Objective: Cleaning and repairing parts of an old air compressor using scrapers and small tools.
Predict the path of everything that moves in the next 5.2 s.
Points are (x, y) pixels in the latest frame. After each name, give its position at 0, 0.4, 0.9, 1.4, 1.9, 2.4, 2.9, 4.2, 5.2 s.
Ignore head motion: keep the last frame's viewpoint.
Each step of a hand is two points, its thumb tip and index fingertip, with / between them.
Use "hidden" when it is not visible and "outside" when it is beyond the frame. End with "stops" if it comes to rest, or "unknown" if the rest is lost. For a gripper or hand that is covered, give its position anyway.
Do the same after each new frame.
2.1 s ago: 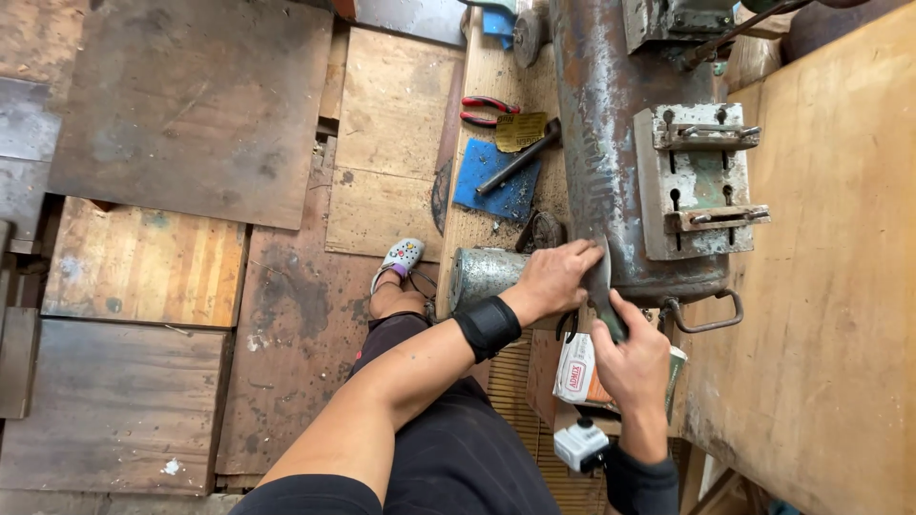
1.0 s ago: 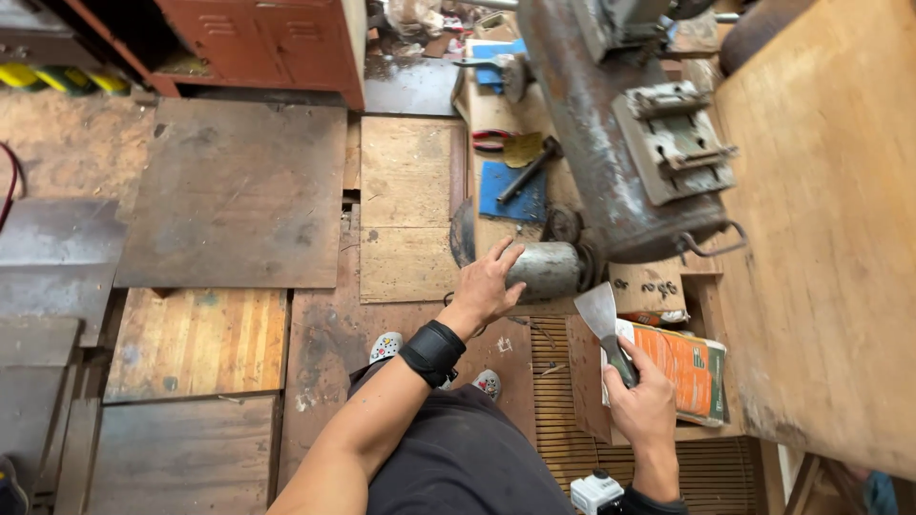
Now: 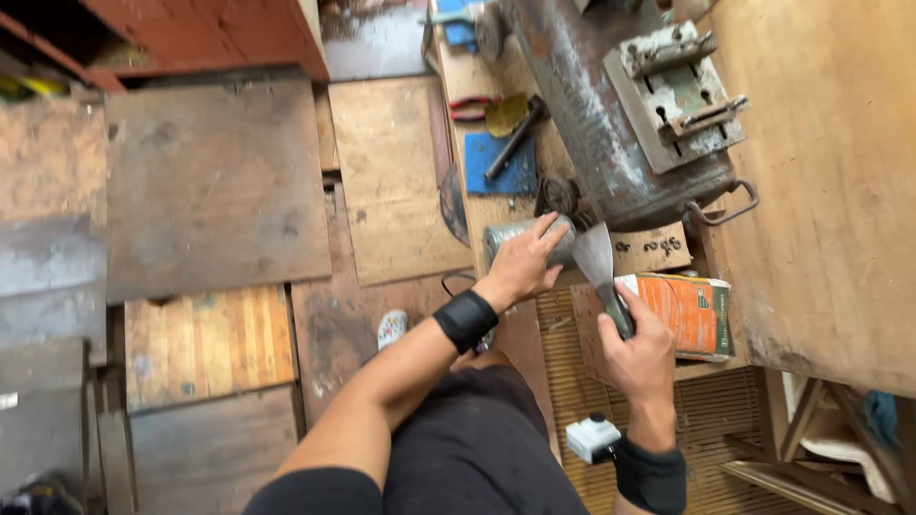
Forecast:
green-handled metal scraper: (603, 282) (572, 252) (566, 251) (565, 245) (563, 258) (556, 256) (558, 249) (547, 288) (558, 234)
left hand: (556, 272)/(563, 229) (557, 252)/(578, 182) (553, 254)/(583, 202) (553, 258)/(594, 195) (550, 259)/(589, 185) (536, 222)/(554, 189) (603, 169)/(622, 133) (409, 113)/(394, 70) (525, 99)/(506, 34)
right hand: (605, 314)/(620, 283) (572, 282)/(586, 248) (541, 302)/(570, 237) (545, 279)/(575, 239) (550, 256)/(571, 211) (562, 233)/(562, 209) (568, 222)/(567, 200) (540, 294)/(544, 268) (551, 245)/(557, 216)

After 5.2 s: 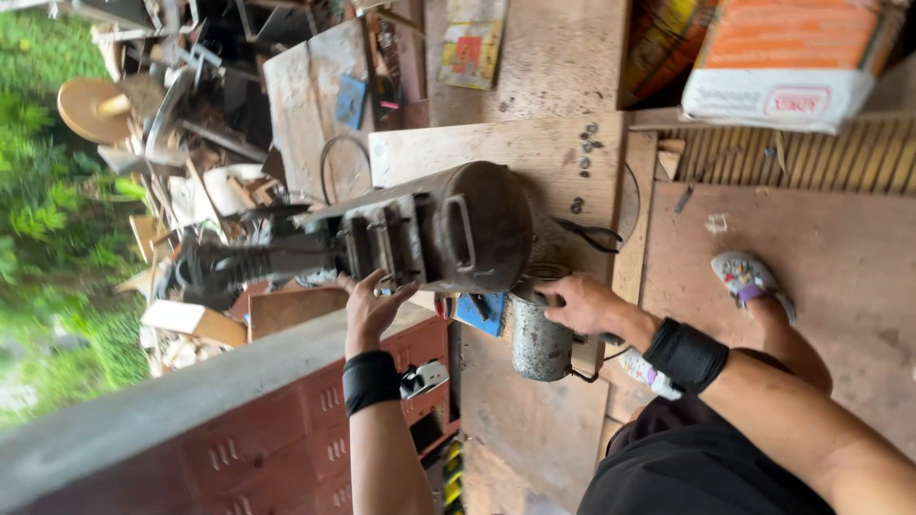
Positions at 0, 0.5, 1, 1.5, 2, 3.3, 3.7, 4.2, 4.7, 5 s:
green-handled metal scraper: (547, 299) (496, 325) (522, 306) (518, 308) (507, 317) (495, 271) (503, 270) (485, 267) (513, 261) (518, 268)
left hand: (413, 285)/(379, 271) (426, 250)/(390, 230) (466, 237)/(425, 237) (467, 214)/(432, 216) (475, 238)/(431, 236) (483, 205)/(443, 200) (485, 203)/(444, 193) (481, 208)/(442, 194) (474, 207)/(437, 207) (490, 212)/(449, 208)
right hand: (545, 316)/(536, 287) (498, 341)/(481, 316) (534, 319)/(523, 297) (518, 325)/(516, 299) (503, 338)/(492, 301) (491, 285)/(478, 240) (497, 283)/(489, 237) (480, 279)/(463, 237) (512, 279)/(490, 240) (513, 278)/(497, 244)

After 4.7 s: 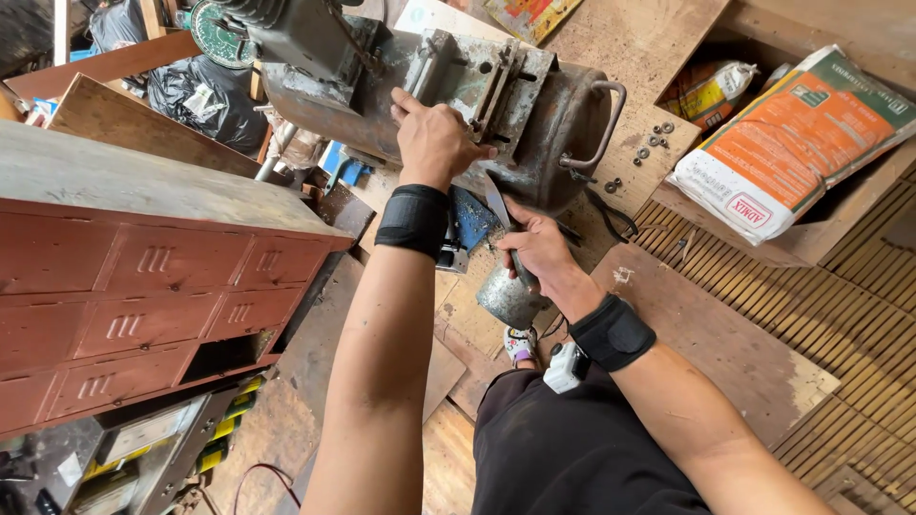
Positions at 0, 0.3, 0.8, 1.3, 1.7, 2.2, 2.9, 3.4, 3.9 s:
green-handled metal scraper: (508, 226) (509, 235) (491, 235) (493, 245) (497, 245) (524, 274) (562, 223) (575, 254) (570, 276)
left hand: (495, 153)/(456, 134) (508, 166)/(468, 142) (518, 175)/(479, 149) (509, 176)/(473, 146) (521, 180)/(486, 150) (489, 217)/(506, 158) (508, 171)/(508, 100) (463, 131)/(450, 103) (456, 157)/(460, 122)
right hand: (499, 242)/(494, 195) (501, 242)/(499, 201) (479, 234)/(482, 192) (482, 249)/(483, 207) (482, 243)/(481, 199) (514, 281)/(512, 235) (563, 255)/(562, 213) (572, 277)/(573, 229) (560, 286)/(568, 233)

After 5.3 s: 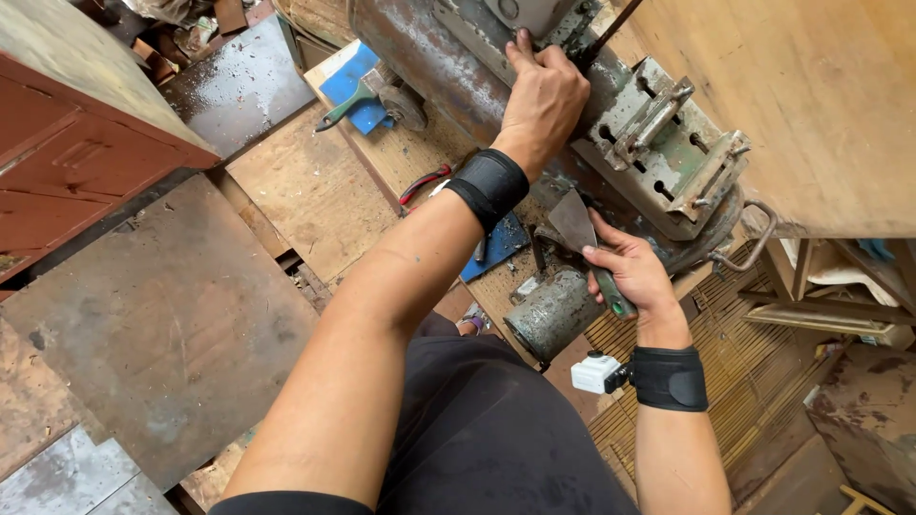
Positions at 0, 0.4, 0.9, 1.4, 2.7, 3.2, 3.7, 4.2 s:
green-handled metal scraper: (590, 252) (585, 242) (582, 257) (588, 253) (620, 243) (658, 239) (671, 229) (662, 186)
left hand: (557, 70)/(540, 64) (558, 69)/(544, 66) (552, 67)/(542, 63) (549, 67)/(536, 62) (588, 56)/(573, 30) (575, 194)/(599, 128) (651, 240)/(646, 197) (669, 203)/(660, 171)
right hand: (586, 251)/(587, 213) (575, 243)/(577, 203) (576, 258)/(581, 220) (581, 248)/(587, 211) (619, 272)/(634, 223) (665, 259)/(660, 218) (688, 235)/(680, 216) (670, 239)/(654, 225)

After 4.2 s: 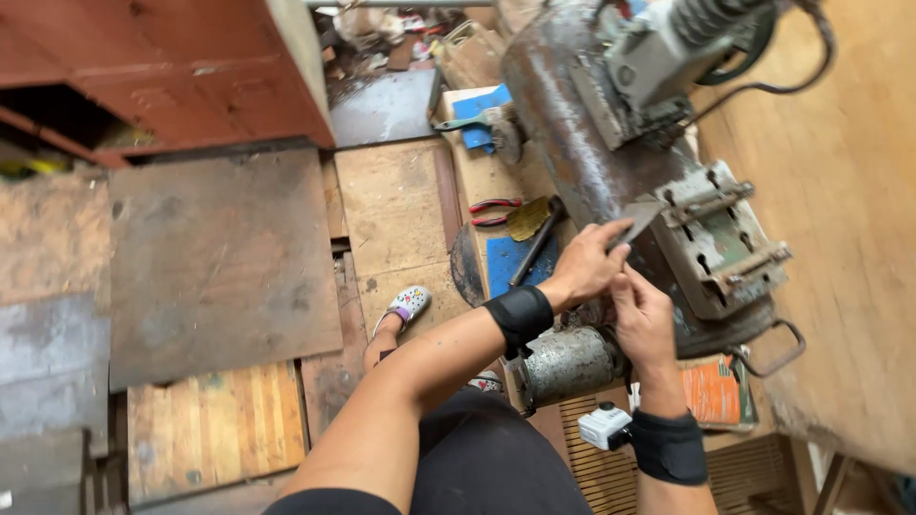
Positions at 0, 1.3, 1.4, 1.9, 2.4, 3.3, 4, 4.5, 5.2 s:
green-handled metal scraper: (627, 232) (525, 189) (526, 201) (524, 174) (518, 147) (519, 163) (512, 183) (526, 190) (525, 172)
left hand: (628, 248)/(629, 219) (531, 217)/(529, 171) (538, 228)/(533, 181) (528, 202)/(526, 145) (515, 173)/(524, 124) (516, 188)/(524, 139) (511, 210)/(510, 167) (524, 218)/(527, 170) (523, 206)/(524, 154)
right hand: (617, 275)/(609, 263) (579, 198)/(604, 177) (588, 205)/(609, 188) (598, 201)/(614, 193) (602, 205)/(615, 203) (602, 205)/(614, 210) (592, 207)/(604, 209) (594, 213)/(606, 216) (599, 211)/(611, 216)

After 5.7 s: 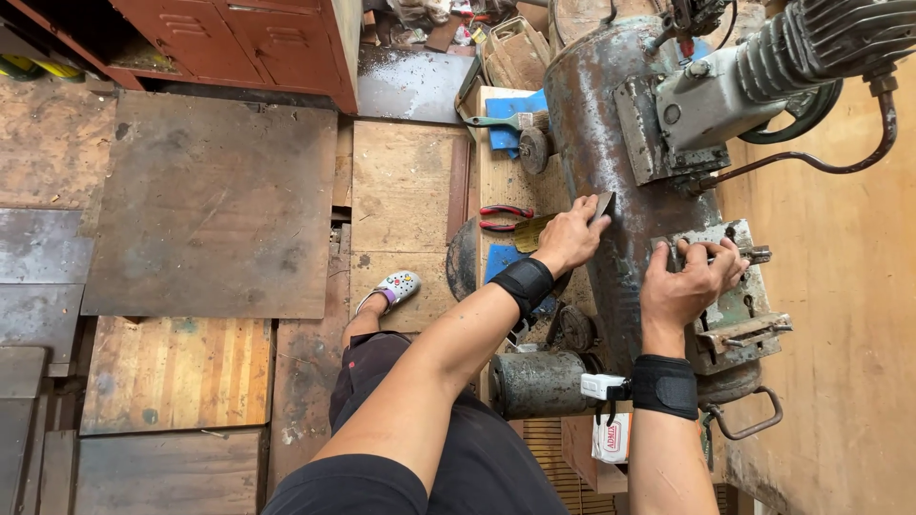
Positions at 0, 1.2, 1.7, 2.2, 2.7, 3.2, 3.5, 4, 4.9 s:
green-handled metal scraper: (593, 215) (567, 200) (584, 208) (590, 143) (598, 200) (595, 189) (591, 175) (589, 182) (594, 194)
left hand: (605, 218)/(593, 193) (578, 200)/(577, 180) (597, 214)/(597, 190) (604, 146)/(600, 124) (608, 208)/(606, 184) (603, 193)/(601, 171) (601, 179)/(598, 153) (602, 188)/(599, 166) (603, 200)/(601, 176)
right hand: (660, 247)/(673, 255) (656, 243)/(670, 251) (666, 245)/(681, 247) (672, 247)/(686, 255) (673, 247)/(685, 252) (672, 262)/(685, 266) (675, 260)/(688, 265) (675, 269)/(688, 275) (682, 271)/(694, 277)

